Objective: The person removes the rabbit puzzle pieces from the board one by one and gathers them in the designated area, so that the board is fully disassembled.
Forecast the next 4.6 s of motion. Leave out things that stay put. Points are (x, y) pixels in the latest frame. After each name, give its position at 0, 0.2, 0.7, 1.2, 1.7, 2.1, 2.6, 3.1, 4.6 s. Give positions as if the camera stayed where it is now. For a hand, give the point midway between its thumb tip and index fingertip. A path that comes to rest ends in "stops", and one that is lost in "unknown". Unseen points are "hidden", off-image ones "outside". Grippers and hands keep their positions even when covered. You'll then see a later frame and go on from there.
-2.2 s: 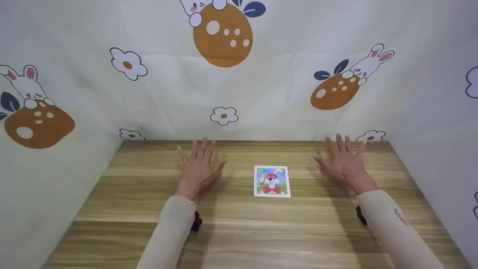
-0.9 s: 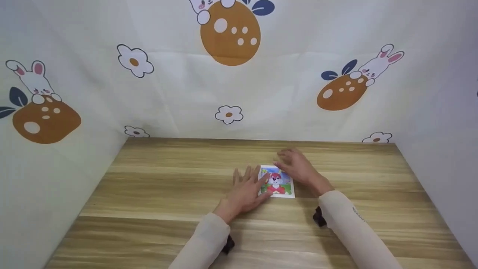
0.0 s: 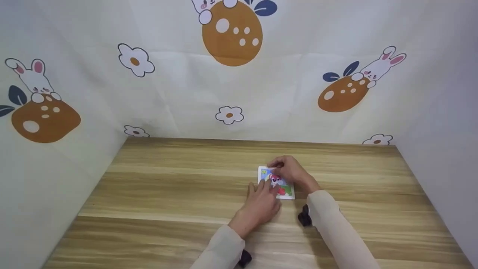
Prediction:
blue and green corner puzzle piece: (265, 173) (265, 173) (265, 173) (265, 173) (265, 173) (265, 173) (265, 171) (265, 172) (305, 171)
right hand: (268, 171) (268, 172) (268, 172) (268, 172) (266, 171) (266, 170) (265, 170) (265, 170) (304, 169)

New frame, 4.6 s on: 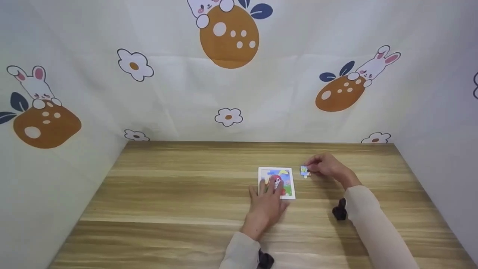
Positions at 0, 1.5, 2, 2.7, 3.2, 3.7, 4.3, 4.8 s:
right hand: (304, 169) (299, 167) (287, 165) (269, 171) stops

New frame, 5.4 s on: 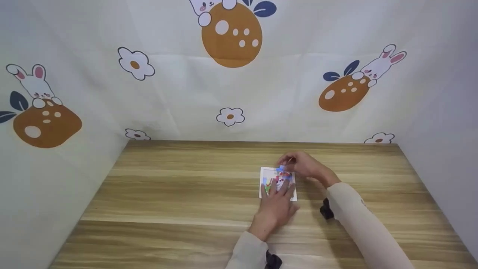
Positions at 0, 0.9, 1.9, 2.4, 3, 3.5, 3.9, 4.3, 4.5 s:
blue and red edge puzzle piece: (283, 171) (318, 173) stops
right hand: (279, 169) (314, 172) (316, 173) (306, 170) (291, 169) (283, 176) (281, 179) stops

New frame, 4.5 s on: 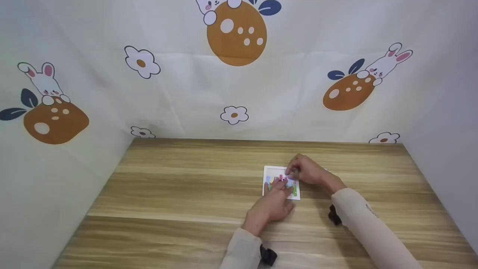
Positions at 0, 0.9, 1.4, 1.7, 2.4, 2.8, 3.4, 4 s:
blue and yellow corner puzzle piece: (291, 175) (295, 170) (321, 167) (333, 169) (337, 174) stops
right hand: (285, 178) (294, 169) (318, 164) (330, 166) (332, 170) (331, 171) (332, 170) (326, 166)

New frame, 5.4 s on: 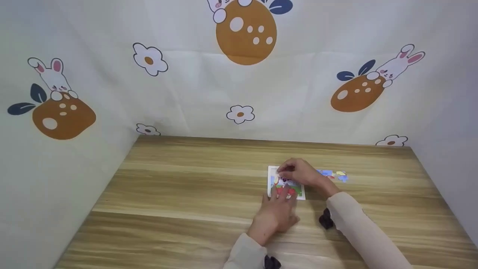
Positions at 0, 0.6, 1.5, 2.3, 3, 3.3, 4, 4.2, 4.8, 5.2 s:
rabbit ear puzzle piece: (276, 181) (276, 181) (276, 180) (279, 174) (313, 181) (316, 184) stops
right hand: (276, 176) (275, 179) (275, 179) (281, 173) (312, 180) (315, 182) (315, 186) (315, 186) (297, 176) (285, 174)

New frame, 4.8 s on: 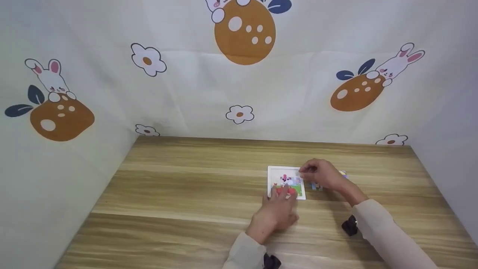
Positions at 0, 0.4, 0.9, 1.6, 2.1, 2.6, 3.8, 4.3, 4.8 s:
right hand: (297, 176) (285, 174) (283, 177) (283, 179) (283, 179) (283, 179) (285, 176) (285, 175) (291, 171)

